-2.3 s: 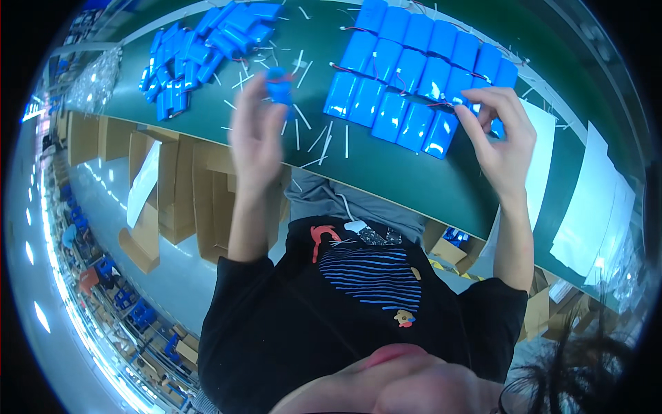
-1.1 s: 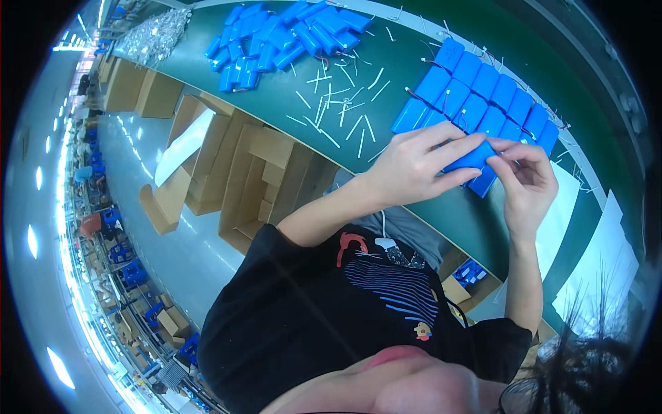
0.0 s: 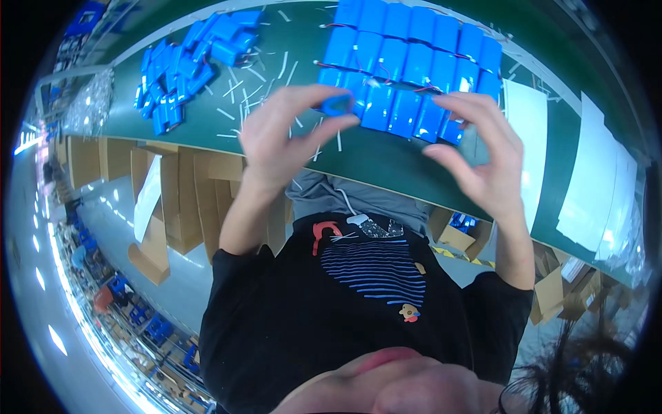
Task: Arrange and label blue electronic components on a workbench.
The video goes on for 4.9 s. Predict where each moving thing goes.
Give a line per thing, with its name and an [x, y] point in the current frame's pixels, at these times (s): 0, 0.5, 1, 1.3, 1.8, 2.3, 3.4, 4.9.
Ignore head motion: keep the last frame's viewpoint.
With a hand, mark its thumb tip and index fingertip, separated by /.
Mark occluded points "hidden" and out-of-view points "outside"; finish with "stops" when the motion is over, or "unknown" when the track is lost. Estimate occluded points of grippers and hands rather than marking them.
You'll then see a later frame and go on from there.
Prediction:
blue battery pack: [336, 105] [485, 147] [475, 129] stops
blue battery pack: hidden hidden [243, 39] [241, 33] [395, 161] [390, 177] [349, 146] [342, 136]
blue battery pack: hidden hidden hidden hidden hidden [233, 57] [315, 137] [319, 132]
left hand: [346, 117]/[333, 88] [245, 67]/[263, 44] [229, 41]/[238, 19] [235, 39]/[243, 16] [348, 157]/[373, 166] [224, 65]/[231, 46] [331, 144]/[324, 108] [243, 48]/[252, 27]
right hand: [430, 140]/[439, 107] [492, 140]/[494, 135] [493, 112]/[498, 101] [504, 126]/[500, 110] [411, 155]/[385, 126] [398, 158]/[380, 144] [354, 128]/[353, 122] [366, 118]/[366, 106]

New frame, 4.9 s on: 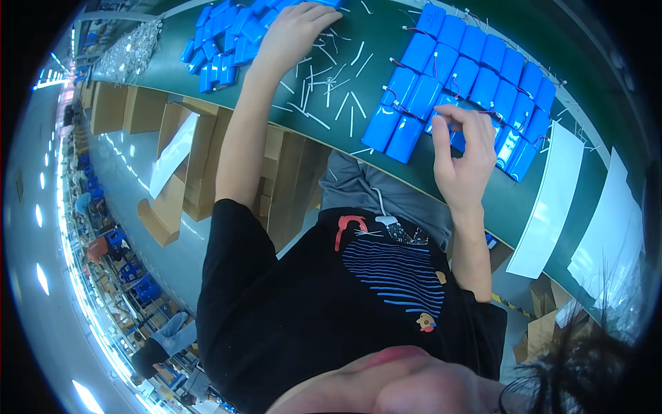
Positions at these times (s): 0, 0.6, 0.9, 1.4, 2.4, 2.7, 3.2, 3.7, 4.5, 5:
blue battery pack: hidden [426, 134] [437, 159] [435, 158] [424, 156] stops
blue battery pack: hidden hidden hidden [356, 6] [415, 220] [435, 190] [445, 169] stops
blue battery pack: hidden hidden hidden hidden [278, 45] [278, 45] [269, 48] [366, 116] [479, 188] [476, 180]
left hand: [324, 26]/[339, 10] [406, 166]/[420, 168] [339, 27]/[355, 18] [337, 21]/outside [417, 211]/[442, 160] [395, 164]/[405, 146] [272, 55]/[273, 42] [349, 114]/[368, 96] [236, 84]/[229, 74] [232, 83]/[217, 80]
right hand: [433, 125]/[437, 114] [431, 137]/[438, 118] [443, 155]/[451, 144] [442, 149]/[451, 143] [421, 216]/[419, 186] [439, 195]/[446, 180] [451, 149]/[461, 139] [481, 171]/[481, 156] [486, 200]/[505, 188] [482, 191]/[494, 182]

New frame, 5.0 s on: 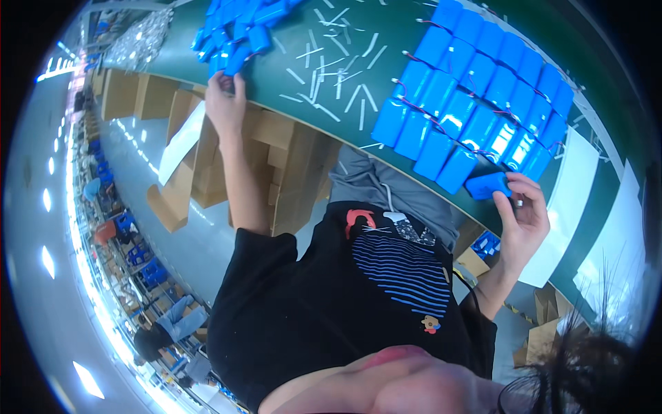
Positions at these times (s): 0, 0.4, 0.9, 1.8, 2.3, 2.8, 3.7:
blue battery pack: [488, 185] [487, 183] [487, 176] [486, 192] [489, 212] [482, 183] [494, 176]
blue battery pack: hidden hidden [256, 44] [397, 153] [390, 146] [395, 163] [502, 220]
blue battery pack: hidden [244, 79] [239, 61] [350, 143] [353, 137] [363, 154] [471, 218]
left hand: [238, 74]/[223, 71] [245, 66]/[235, 58] [246, 55]/[243, 52] [364, 159]/[359, 154] [362, 157]/[354, 153] [381, 180]/[370, 171] [467, 229]/[488, 217]
right hand: [494, 195]/[507, 186] [495, 191]/[505, 183] [490, 177]/[498, 170] [457, 203]/[486, 180] [474, 219]/[487, 198] [478, 190]/[491, 176] [503, 224]/[513, 212]

